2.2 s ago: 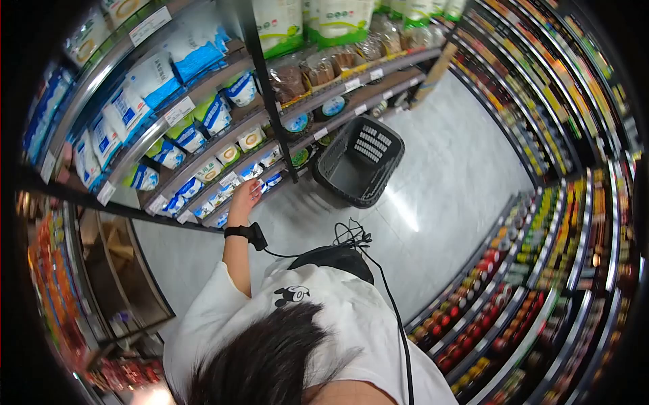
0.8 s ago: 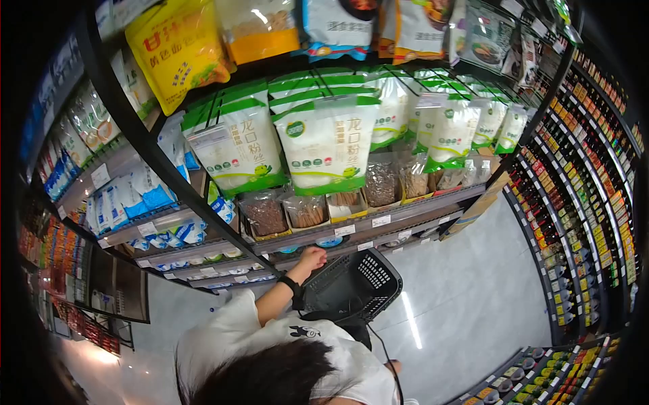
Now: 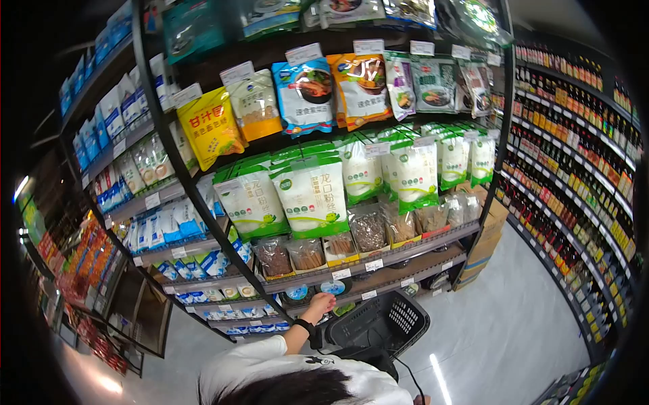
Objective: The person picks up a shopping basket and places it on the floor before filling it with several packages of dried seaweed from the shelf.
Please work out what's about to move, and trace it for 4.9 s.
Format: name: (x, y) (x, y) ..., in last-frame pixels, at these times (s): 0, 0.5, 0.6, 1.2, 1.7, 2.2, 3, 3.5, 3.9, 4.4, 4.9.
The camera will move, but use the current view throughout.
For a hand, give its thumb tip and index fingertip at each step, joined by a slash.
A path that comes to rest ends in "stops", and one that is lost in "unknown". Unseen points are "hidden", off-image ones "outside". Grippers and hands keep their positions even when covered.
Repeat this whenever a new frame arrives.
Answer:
left hand: (332, 295)/(333, 296) (317, 290)/(319, 290) (313, 290)/(314, 292) (312, 297)/(314, 300) (327, 296)/(328, 299) (317, 306)/(318, 306) (345, 271)/(346, 272) (334, 307)/(335, 309) (328, 348)/(328, 348) (289, 341)/(290, 341) (271, 352)/(273, 351)
right hand: (418, 392)/(416, 394) (394, 349)/(394, 351) (388, 344)/(388, 346) (383, 361)/(383, 363) outside (416, 403)/(415, 404) (417, 363)/(414, 367) (455, 357)/(455, 358) (470, 339)/(470, 342) (452, 364)/(452, 367) (430, 383)/(431, 384)

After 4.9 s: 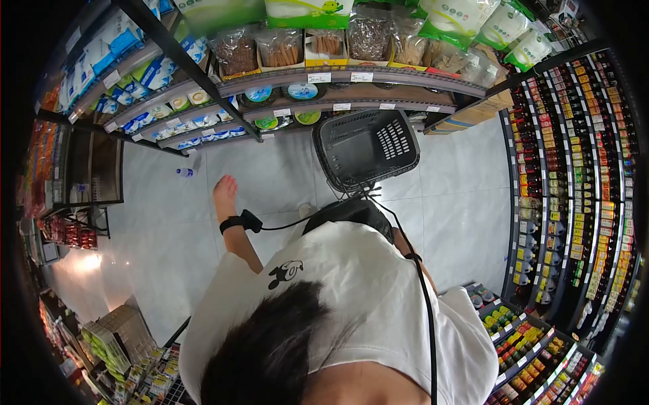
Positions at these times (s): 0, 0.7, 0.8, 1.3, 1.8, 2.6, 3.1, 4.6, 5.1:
black plastic shopping basket: (366, 149) (366, 149) (366, 149) (366, 149) (377, 147) (409, 148) (398, 146) stops
round seaweed pack with blue label: (302, 90) (302, 90) (302, 90) (302, 90) (302, 90) (302, 90) (302, 90) (309, 90) (331, 117)
left hand: (224, 177)/(227, 175) (257, 196)/(259, 196) (278, 195)/(278, 196) (332, 171)/(321, 169) (348, 165)/(335, 152) (382, 146)/(375, 139) (333, 130)/(332, 126) (300, 96)/(285, 89) (317, 123)/(306, 113)
right hand: (387, 233)/(387, 233) (394, 238)/(395, 239) (396, 228)/(397, 229) (406, 181)/(411, 176) (422, 156)/(431, 153) (449, 149)/(452, 145) (381, 154)/(379, 148) (321, 90)/(333, 78) (350, 122)/(356, 111)

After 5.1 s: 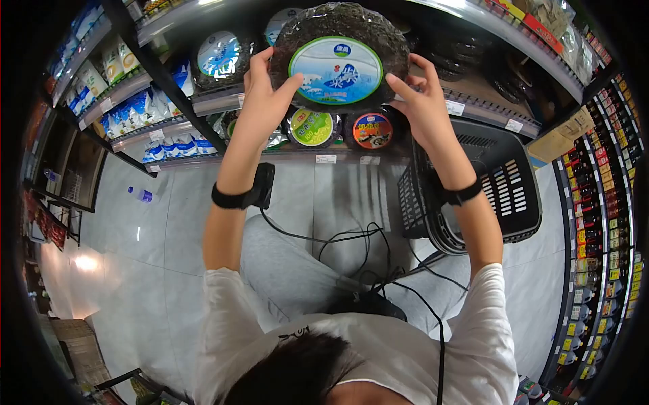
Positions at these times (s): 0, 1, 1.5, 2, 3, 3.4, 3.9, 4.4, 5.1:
black plastic shopping basket: (473, 186) (473, 186) (473, 186) (479, 192) (421, 177) (414, 173) (418, 176) (401, 177) (352, 172)
round seaweed pack with blue label: (339, 63) (388, 208) (454, 187) (485, 189) (377, 189) (369, 172) (378, 171) (314, 163) (314, 163)
left hand: (297, 77)/(271, 51) (358, 212)/(350, 179) (410, 192)/(406, 158) (442, 198)/(437, 176) (347, 183)/(354, 162) (343, 181)/(349, 158) (343, 182)/(347, 160) (315, 182)/(316, 161) (265, 185)/(262, 164)
right hand: (391, 78)/(405, 58) (437, 221)/(435, 208) (502, 199)/(497, 195) (496, 180)/(501, 178) (384, 176)/(378, 166) (381, 161)/(377, 151) (380, 150)/(382, 144) (371, 127)/(373, 125) (365, 81)/(367, 74)

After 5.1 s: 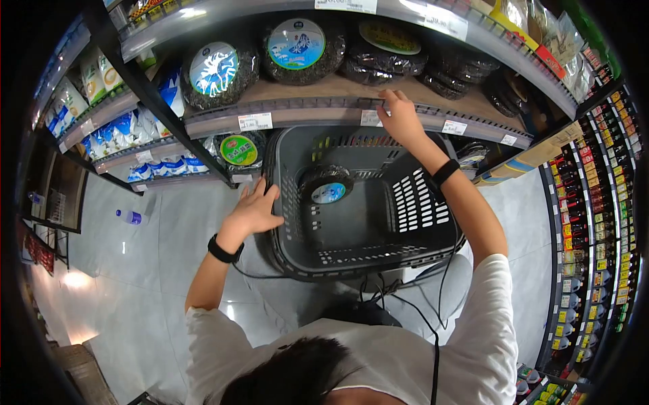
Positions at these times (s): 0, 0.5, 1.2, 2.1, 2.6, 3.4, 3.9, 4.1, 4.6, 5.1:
round seaweed pack with blue label: (299, 47) (299, 47) (299, 47) (301, 46) (310, 45) (337, 101) (356, 135) (360, 142) (383, 180) (370, 183)
left hand: (279, 219)/(273, 197) (270, 217)/(265, 195) (299, 140)/(301, 127) (285, 61)/(277, 60) (285, 52)/(280, 54) (281, 134)/(279, 128) (313, 167)/(311, 160) (314, 164)/(318, 167) (341, 141)/(346, 145) (360, 174)/(353, 167)
right hand: (380, 107)/(382, 99) (370, 109)/(368, 97) (361, 105)/(358, 93) (332, 47)/(340, 45) (336, 57)/(354, 51) (382, 116)/(383, 102) (396, 155)/(401, 134) (399, 159)/(404, 130) (395, 165)/(386, 151) (370, 170)/(367, 161)

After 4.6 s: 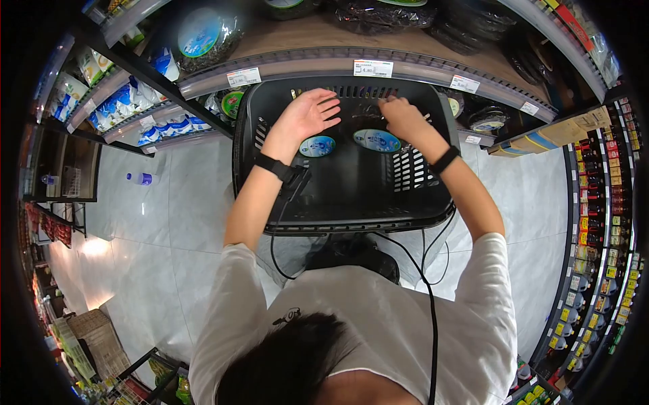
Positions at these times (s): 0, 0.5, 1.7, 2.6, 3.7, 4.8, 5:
round seaweed pack with yellow-green label: (390, 7) (390, 7) (390, 7) outside (386, 16) (346, 98) (347, 98)
left hand: (327, 92)/(335, 96) (360, 128)/(355, 120) (368, 135)/(365, 127) (348, 16)/(346, 18) (345, 37)/(336, 36) (318, 127)/(313, 110) (318, 127)/(313, 112)
right hand: (391, 119)/(382, 104) (370, 124)/(368, 115) (370, 125)/(371, 116) (421, 22)/(429, 26) (410, 52)/(425, 50) (370, 130)/(376, 104) (369, 128)/(376, 105)

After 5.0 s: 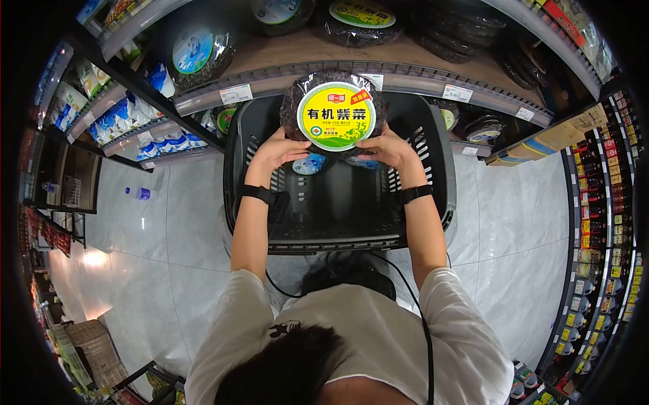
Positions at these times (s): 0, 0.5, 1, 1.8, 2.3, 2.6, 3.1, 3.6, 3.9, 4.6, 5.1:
round seaweed pack with yellow-green label: (337, 113) (332, 154) (355, 185) (378, 187) stops
left hand: (309, 143)/(304, 129) (302, 185)/(297, 184) (307, 179)/(294, 182) (372, 195)/(377, 189) (386, 200)/(387, 198) (380, 208)/(390, 201) (384, 184)/(383, 186) (215, 95)/(232, 86) (150, 94)/(160, 89) (165, 80)/(168, 76) (167, 85)/(163, 82)
right hand: (359, 143)/(367, 119) (356, 158)/(370, 145) (368, 179)/(377, 162) (382, 180)/(390, 170) (385, 173)/(390, 168) (385, 184)/(389, 177) (386, 169)/(388, 167) (334, 120)/(333, 123) (248, 81)/(247, 83) (214, 53)/(236, 39) (218, 58)/(241, 39)

